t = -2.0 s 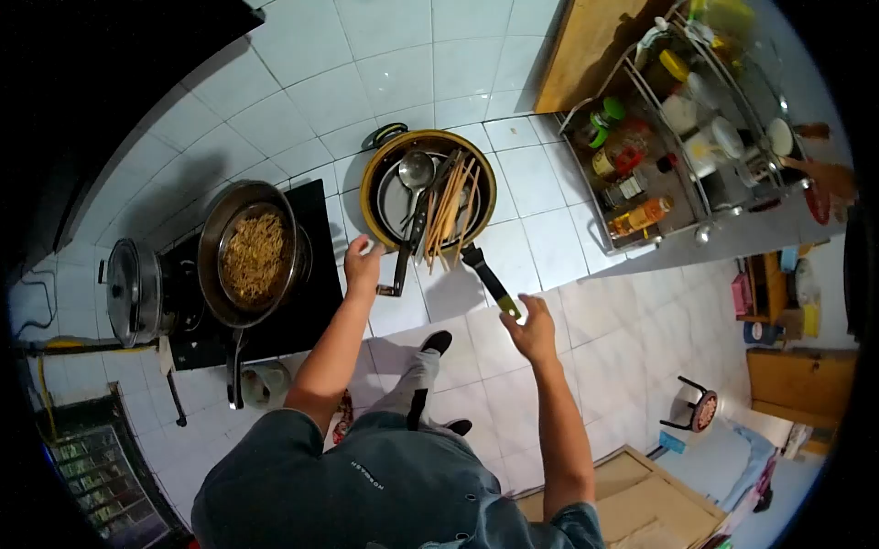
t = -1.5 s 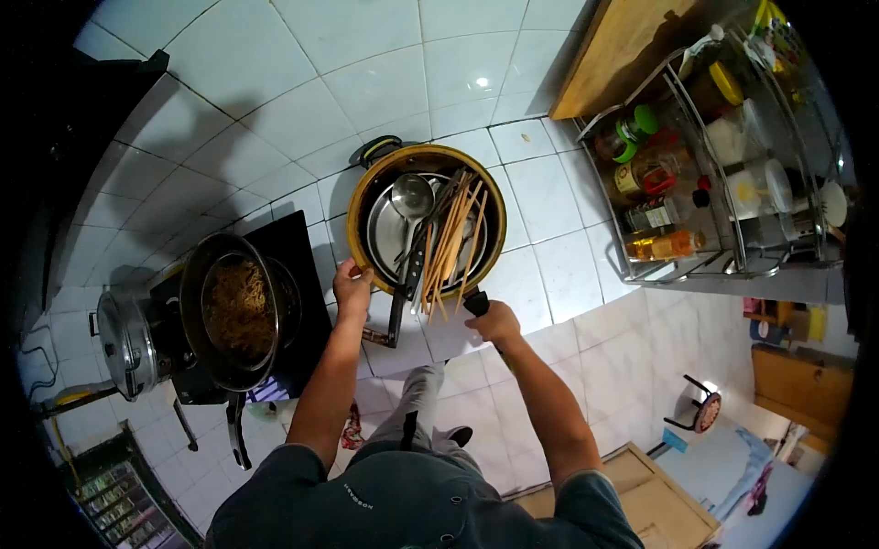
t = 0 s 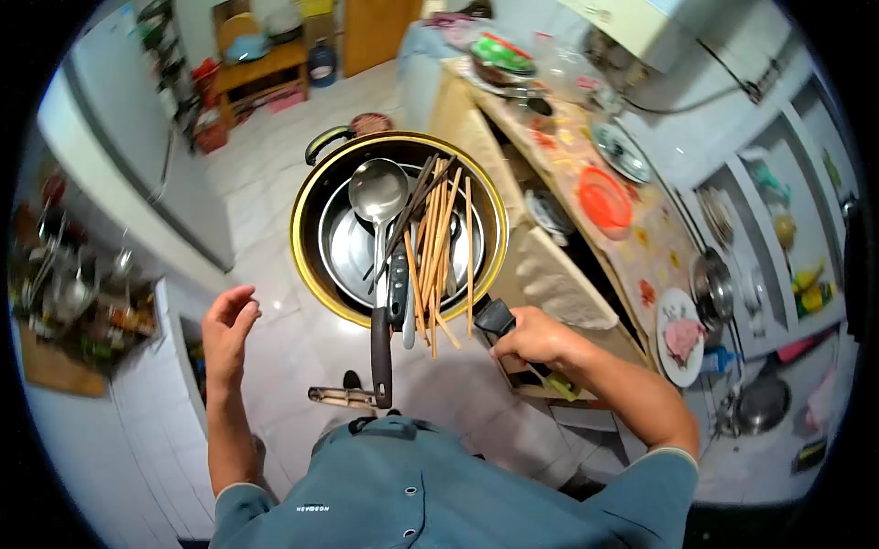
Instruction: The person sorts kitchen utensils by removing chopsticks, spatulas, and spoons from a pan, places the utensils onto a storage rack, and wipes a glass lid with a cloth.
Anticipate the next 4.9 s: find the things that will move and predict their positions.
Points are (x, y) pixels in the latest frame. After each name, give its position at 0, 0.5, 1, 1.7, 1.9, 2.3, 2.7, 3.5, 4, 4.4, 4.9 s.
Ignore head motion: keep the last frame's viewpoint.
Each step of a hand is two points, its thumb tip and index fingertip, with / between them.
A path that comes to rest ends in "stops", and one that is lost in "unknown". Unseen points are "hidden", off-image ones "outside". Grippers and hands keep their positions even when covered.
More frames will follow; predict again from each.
yellow-rimmed pan with black handle: (400, 229) (604, 172) (680, 200) (691, 195) (692, 188) (689, 171) (678, 155) (638, 140) (629, 139) stops
glass lid with black knob: (621, 151) (621, 151) (621, 151) (616, 145) (612, 143) (597, 134) (589, 126) (564, 124) (557, 128) (553, 127) (535, 135)
bunch of wooden chopsticks: (435, 258) (629, 210) (694, 233) (701, 218) (702, 211) (700, 189) (688, 170) (649, 151) (640, 151) stops
steel ladle with black handle: (379, 261) (590, 192) (671, 219) (683, 203) (685, 195) (682, 170) (670, 149) (630, 132) (620, 132) stops
left hand: (253, 305)/(252, 290) (471, 115)/(471, 115) (597, 130)/(587, 143) (600, 137)/(602, 142) (594, 133)/(596, 138) (576, 124)/(578, 127) (562, 117)/(563, 121) (524, 126)/(528, 127) (516, 129)/(520, 131) (510, 126)/(515, 129) (488, 143)/(494, 141)
right hand: (492, 352)/(497, 343) (633, 310)/(642, 309) (693, 305)/(692, 307) (693, 280)/(693, 281) (694, 272)/(694, 273) (697, 247)/(700, 250) (689, 222)/(694, 226) (650, 189)/(653, 192) (642, 186)/(646, 188) (644, 186)/(644, 190) (672, 183)/(675, 191)

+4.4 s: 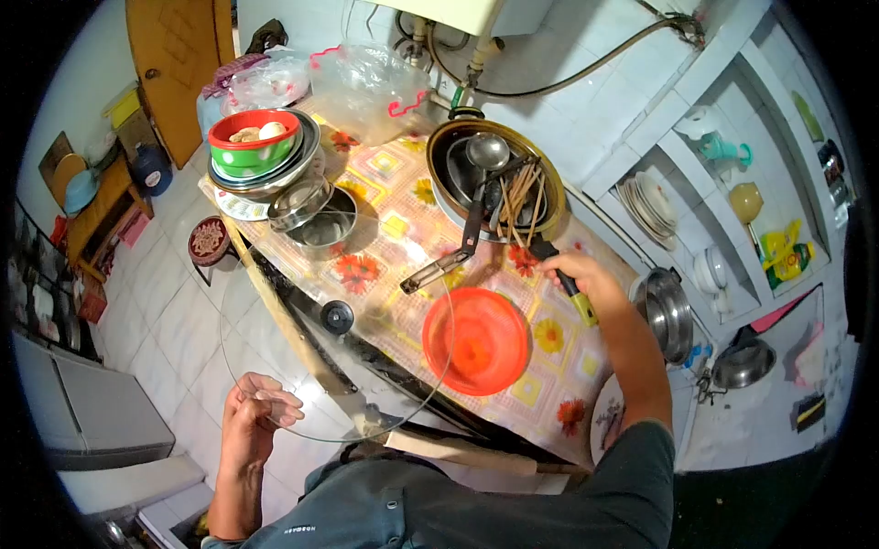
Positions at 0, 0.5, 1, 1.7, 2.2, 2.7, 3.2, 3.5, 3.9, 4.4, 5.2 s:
glass lid with black knob: (336, 317) (317, 351) (419, 465) (484, 468) (529, 422) (570, 379) (567, 372) stops
red plastic colander: (475, 340) (475, 340) (475, 340) (421, 299) (413, 285) stops
left hand: (263, 404)/(275, 390) (256, 436)/(262, 420) (344, 540)/(349, 525) (405, 546)/(411, 531) (455, 487)/(463, 475) (522, 425)/(520, 423) (523, 413)/(525, 408) (520, 405)/(525, 402) (497, 418)/(497, 404) (472, 381)/(484, 359) (474, 252)/(480, 225)
right hand: (536, 266)/(537, 270) (581, 254)/(587, 252) (632, 408)/(626, 395) (474, 333)/(450, 330) (631, 386)/(613, 380) (658, 417)/(649, 412) (667, 398)/(658, 393) (652, 338)/(643, 330) (562, 222)/(545, 187) (531, 210)/(510, 190) (529, 206)/(523, 198)

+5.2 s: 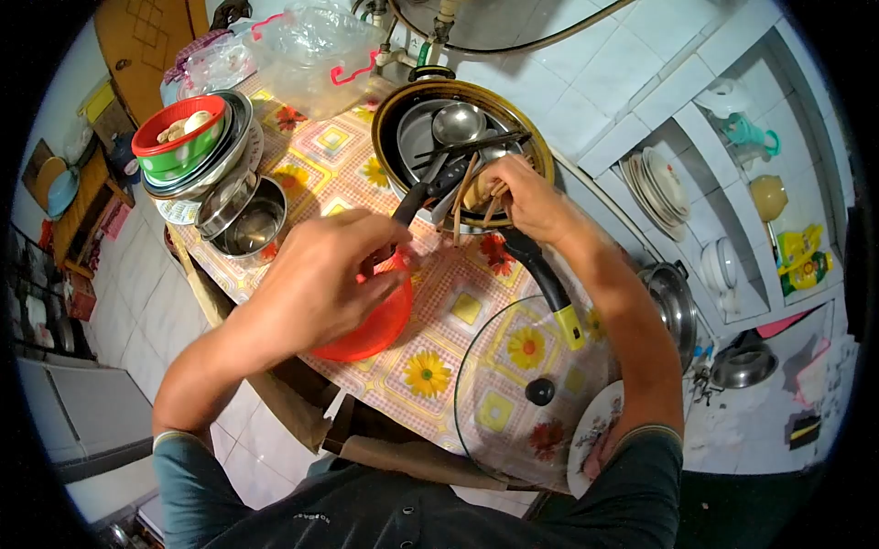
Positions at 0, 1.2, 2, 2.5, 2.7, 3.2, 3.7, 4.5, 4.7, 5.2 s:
bunch of wooden chopsticks: (481, 189) (578, 150) (586, 118) (543, 193) (560, 227) (624, 235) (666, 230) (600, 238) (595, 238) (601, 202)
left hand: (394, 283)/(403, 242) (468, 233)/(474, 227) (439, 89)/(455, 62) (476, 97)/(483, 28) (479, 95)/(492, 21) (387, 48)/(394, 24) (468, 269)/(492, 237) (437, 236)/(440, 231) (440, 239)/(442, 233) (569, 149)/(556, 136)
right hand: (502, 193)/(493, 183) (551, 135)/(547, 134) (538, 155)/(540, 126) (505, 233)/(517, 224) (518, 237)/(527, 253) (686, 174)/(651, 203) (743, 198)/(720, 200) (625, 187)/(601, 187) (616, 188)/(592, 189) (602, 180)/(567, 190)

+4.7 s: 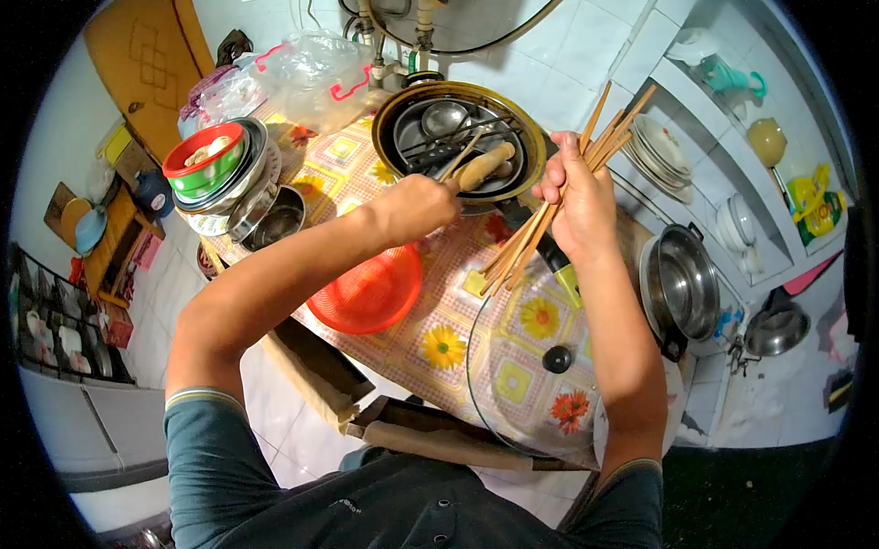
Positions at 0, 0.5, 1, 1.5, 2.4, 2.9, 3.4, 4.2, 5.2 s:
bunch of wooden chopsticks: (570, 189) (564, 153) (600, 174) (596, 201) (566, 229) (612, 268) (608, 274) (575, 243) (588, 240)
left hand: (436, 215)/(438, 210) (494, 101)/(484, 94) (497, 110)/(483, 100) (477, 137)/(470, 127) (541, 147)/(551, 132) (500, 136)/(519, 120) (460, 138)/(450, 129) (496, 117)/(497, 106) (436, 186)/(443, 180)
right hand: (571, 135)/(554, 143) (550, 128)/(527, 146) (633, 120)/(614, 126) (622, 145)/(607, 174) (596, 146)/(567, 152) (666, 186)/(648, 221) (661, 210)/(640, 234) (598, 171)/(583, 203) (637, 185)/(611, 209)

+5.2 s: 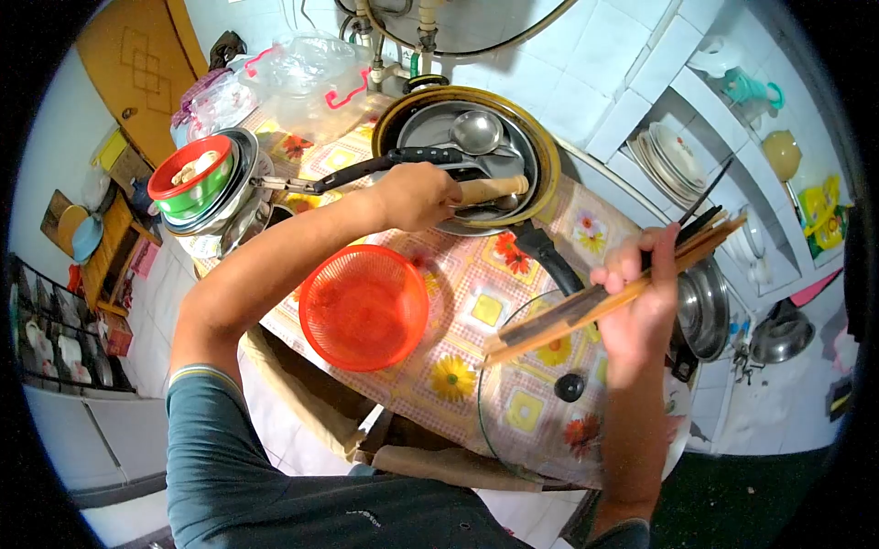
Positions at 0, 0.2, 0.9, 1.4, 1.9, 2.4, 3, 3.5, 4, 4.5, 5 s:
bunch of wooden chopsticks: (618, 288) (604, 264) (514, 273) (566, 392) outside outside hidden hidden hidden hidden hidden
left hand: (445, 209)/(453, 202) (429, 211)/(452, 199) (453, 331)/(467, 277) (467, 451)/(481, 428) outside outside unknown
right hand: (675, 228)/(645, 255) (611, 218)/(589, 242) (481, 258)/(479, 268) (550, 441)/(539, 427) outside outside unknown

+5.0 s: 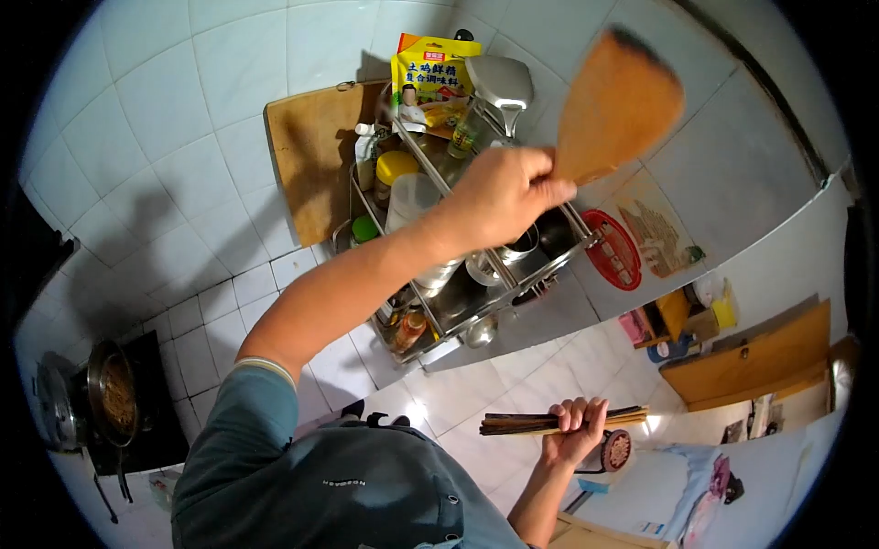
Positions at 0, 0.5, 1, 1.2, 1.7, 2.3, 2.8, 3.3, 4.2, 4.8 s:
bunch of wooden chopsticks: (563, 421) (564, 416) (562, 416) (563, 414) (573, 405) (653, 351) (589, 173) (552, 188) (541, 191) (541, 191)
wooden spatula: (584, 144) (477, 109) (489, 131) (493, 130) (521, 104) (488, 86) (320, 82) (288, 90) (252, 97) (297, 187)
metal spatula and slotted spoon bunch: (503, 110) (503, 110) (507, 152) (511, 149) (528, 113) (507, 73) (388, 61) (370, 60) (346, 67) (397, 191)
left hand: (568, 192)/(562, 195) (507, 145)/(490, 126) (524, 172)/(495, 132) (525, 173)/(498, 141) (540, 131)/(521, 112) (513, 24)/(516, 16) (349, 10)/outside (340, 43)/(358, 18) (329, 74)/(344, 42) (385, 234)/(400, 170)
right hand: (610, 402)/(592, 415) (607, 397)/(591, 409) (605, 398)/(591, 406) (604, 395)/(591, 405) (615, 383)/(596, 401) (716, 331)/(681, 349) (564, 132)/(563, 168) (517, 166)/(532, 171) (572, 214)/(627, 185) (400, 366)/(398, 336)

